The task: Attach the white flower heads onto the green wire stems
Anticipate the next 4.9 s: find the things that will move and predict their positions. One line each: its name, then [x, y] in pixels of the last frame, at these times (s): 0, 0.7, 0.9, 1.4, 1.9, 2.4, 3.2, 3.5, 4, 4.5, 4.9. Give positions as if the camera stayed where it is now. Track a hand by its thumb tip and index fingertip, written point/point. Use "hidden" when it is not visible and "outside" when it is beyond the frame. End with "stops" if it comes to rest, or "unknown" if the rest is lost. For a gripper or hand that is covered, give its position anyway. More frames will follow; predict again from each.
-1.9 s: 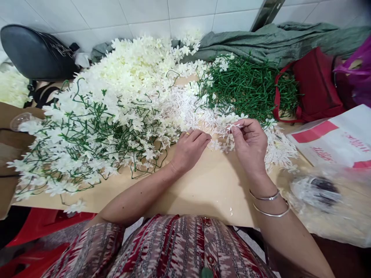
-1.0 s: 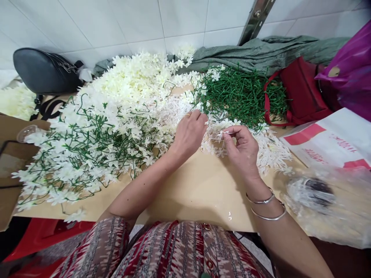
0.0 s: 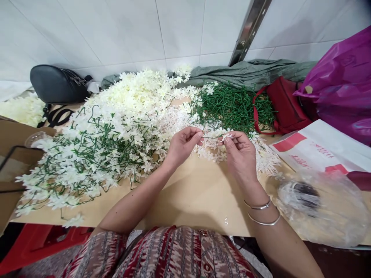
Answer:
small white flower head: [225, 137] [205, 153] [208, 150] [204, 154] [204, 154] [202, 155] [201, 152] [202, 155] [203, 155] hidden hidden
green wire stem: [205, 137] [194, 168] [187, 169] [183, 174] [183, 175] [182, 174] [185, 176] [186, 175] [190, 172] [182, 183] [182, 182]
left hand: [206, 133]/[202, 135] [203, 154]/[200, 154] [199, 154]/[199, 155] [199, 154]/[198, 156] [200, 155]/[199, 157] [200, 155]/[198, 158] [199, 154]/[198, 156] [200, 157]/[199, 159] [199, 157]/[199, 158] [183, 170]/[185, 161] [197, 167]/[203, 161]
right hand: [224, 138]/[225, 137] [203, 151]/[205, 151] [206, 150]/[207, 150] [203, 154]/[204, 153] [202, 155]/[204, 155] [199, 157]/[202, 157] [201, 154]/[201, 149] [199, 156]/[204, 155] [205, 153]/[208, 149] [211, 156]/[208, 156] [203, 164]/[205, 163]

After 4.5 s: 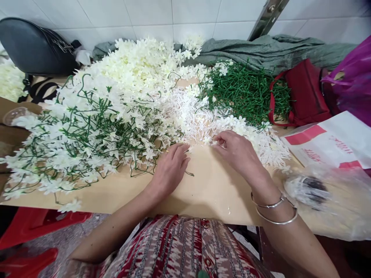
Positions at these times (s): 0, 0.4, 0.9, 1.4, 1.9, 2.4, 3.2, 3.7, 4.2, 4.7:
green wire stem: [187, 171] [188, 171] [188, 171] [188, 171] [188, 171] [188, 171] [186, 152] [191, 164] [193, 162] [195, 166]
small white flower head: hidden hidden [207, 144] [207, 137] [207, 137] [211, 142] [223, 137] [224, 142] [208, 152] [207, 153]
left hand: [187, 158]/[190, 149] [204, 155]/[210, 149] [199, 140]/[193, 141] [207, 140]/[205, 137] [206, 141]/[206, 137] [207, 145]/[211, 142] [196, 169]/[197, 169] [195, 143]/[194, 146] [201, 149]/[201, 150] [205, 154]/[204, 156]
right hand: [217, 145]/[214, 145] [210, 152]/[212, 151] [208, 146]/[206, 150] [210, 142]/[216, 141] [206, 145]/[215, 141] [210, 143]/[211, 138] [221, 136]/[224, 137] [222, 140]/[223, 137] [207, 150]/[209, 146] [206, 151]/[209, 148]

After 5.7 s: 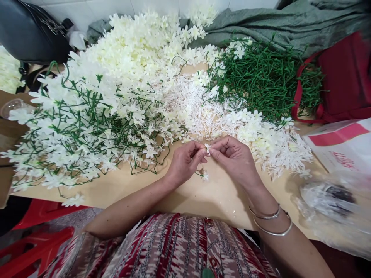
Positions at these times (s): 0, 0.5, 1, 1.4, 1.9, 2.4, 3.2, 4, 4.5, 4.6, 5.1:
small white flower head: [208, 149] [210, 147] [208, 150] [207, 148] [209, 142] hidden hidden hidden hidden hidden hidden
small white flower head: hidden hidden hidden hidden hidden hidden [201, 141] [208, 140] [210, 143] [211, 143] [212, 141]
left hand: [207, 150]/[205, 153] [207, 151]/[208, 147] [207, 150]/[204, 153] [211, 152]/[206, 154] [205, 147]/[203, 149] [148, 124]/[62, 83] [201, 140]/[195, 144] [207, 146]/[208, 139] [209, 148]/[211, 144] stops
right hand: [207, 150]/[213, 151] [210, 148]/[215, 148] [208, 150]/[211, 149] [206, 150]/[210, 151] [230, 135]/[231, 135] [219, 137]/[217, 133] [226, 139]/[226, 141] [212, 147]/[214, 148] [210, 145]/[215, 136] [210, 144]/[213, 138] [211, 144]/[215, 132]

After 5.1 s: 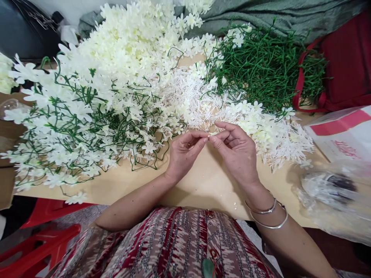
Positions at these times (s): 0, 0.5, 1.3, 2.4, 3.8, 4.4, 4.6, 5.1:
small white flower head: [211, 134] [215, 135] [215, 135] [235, 127] [245, 123] [223, 138] [219, 139] [210, 143]
green wire stem: hidden hidden hidden [206, 115] [220, 121] [198, 155] [198, 156] [205, 154]
left hand: [209, 140]/[209, 138] [212, 144]/[213, 139] [228, 100]/[236, 101] [209, 116]/[206, 101] [230, 110]/[224, 112] [214, 139]/[212, 140] [215, 140]/[212, 142] [215, 141]/[209, 143]
right hand: [211, 137]/[214, 125] [216, 136]/[218, 137] [215, 136]/[217, 139] [232, 127]/[233, 129] [245, 125]/[247, 123] [218, 137]/[223, 136] [215, 139]/[221, 138] [209, 141]/[215, 142]

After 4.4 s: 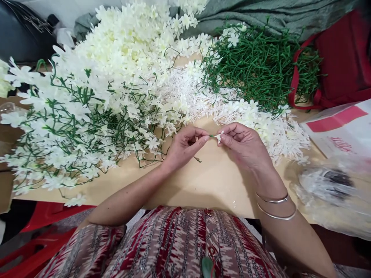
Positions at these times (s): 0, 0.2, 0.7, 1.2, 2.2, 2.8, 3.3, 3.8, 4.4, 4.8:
small white flower head: [220, 137] [216, 138] [207, 141] [217, 137] [209, 140] [213, 137] stops
green wire stem: [196, 154] [196, 155] [203, 153] [203, 153] [202, 154] [203, 154] [203, 155] [201, 156] [202, 152] [202, 151]
right hand: [215, 136]/[220, 135] [212, 138]/[218, 137] [206, 140]/[213, 142] [216, 137]/[217, 138] [207, 140]/[212, 140] [212, 138]/[216, 135] [208, 139]/[216, 139] [205, 140]/[213, 140] [211, 137]/[213, 132] [209, 138]/[212, 140]

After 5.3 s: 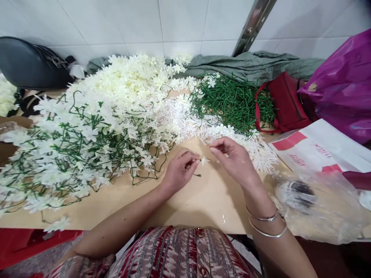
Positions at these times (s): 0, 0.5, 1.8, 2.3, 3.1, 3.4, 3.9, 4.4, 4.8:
small white flower head: hidden hidden [188, 150] [189, 152] [186, 146] [189, 148] [190, 149] [191, 149] [206, 136]
left hand: [199, 162]/[201, 162] [194, 158]/[196, 152] [192, 150]/[185, 156] [193, 149]/[189, 150] [190, 149]/[189, 141] [193, 153]/[194, 143] [189, 149]/[192, 140] [192, 155]/[196, 141] [193, 157]/[197, 142]
right hand: [209, 147]/[210, 148] [226, 126]/[221, 127] [206, 143]/[207, 146] [193, 150]/[193, 152] [192, 150]/[192, 153] [192, 150]/[195, 153] [191, 151]/[196, 149] [193, 148]/[197, 140] [208, 138]/[209, 140]

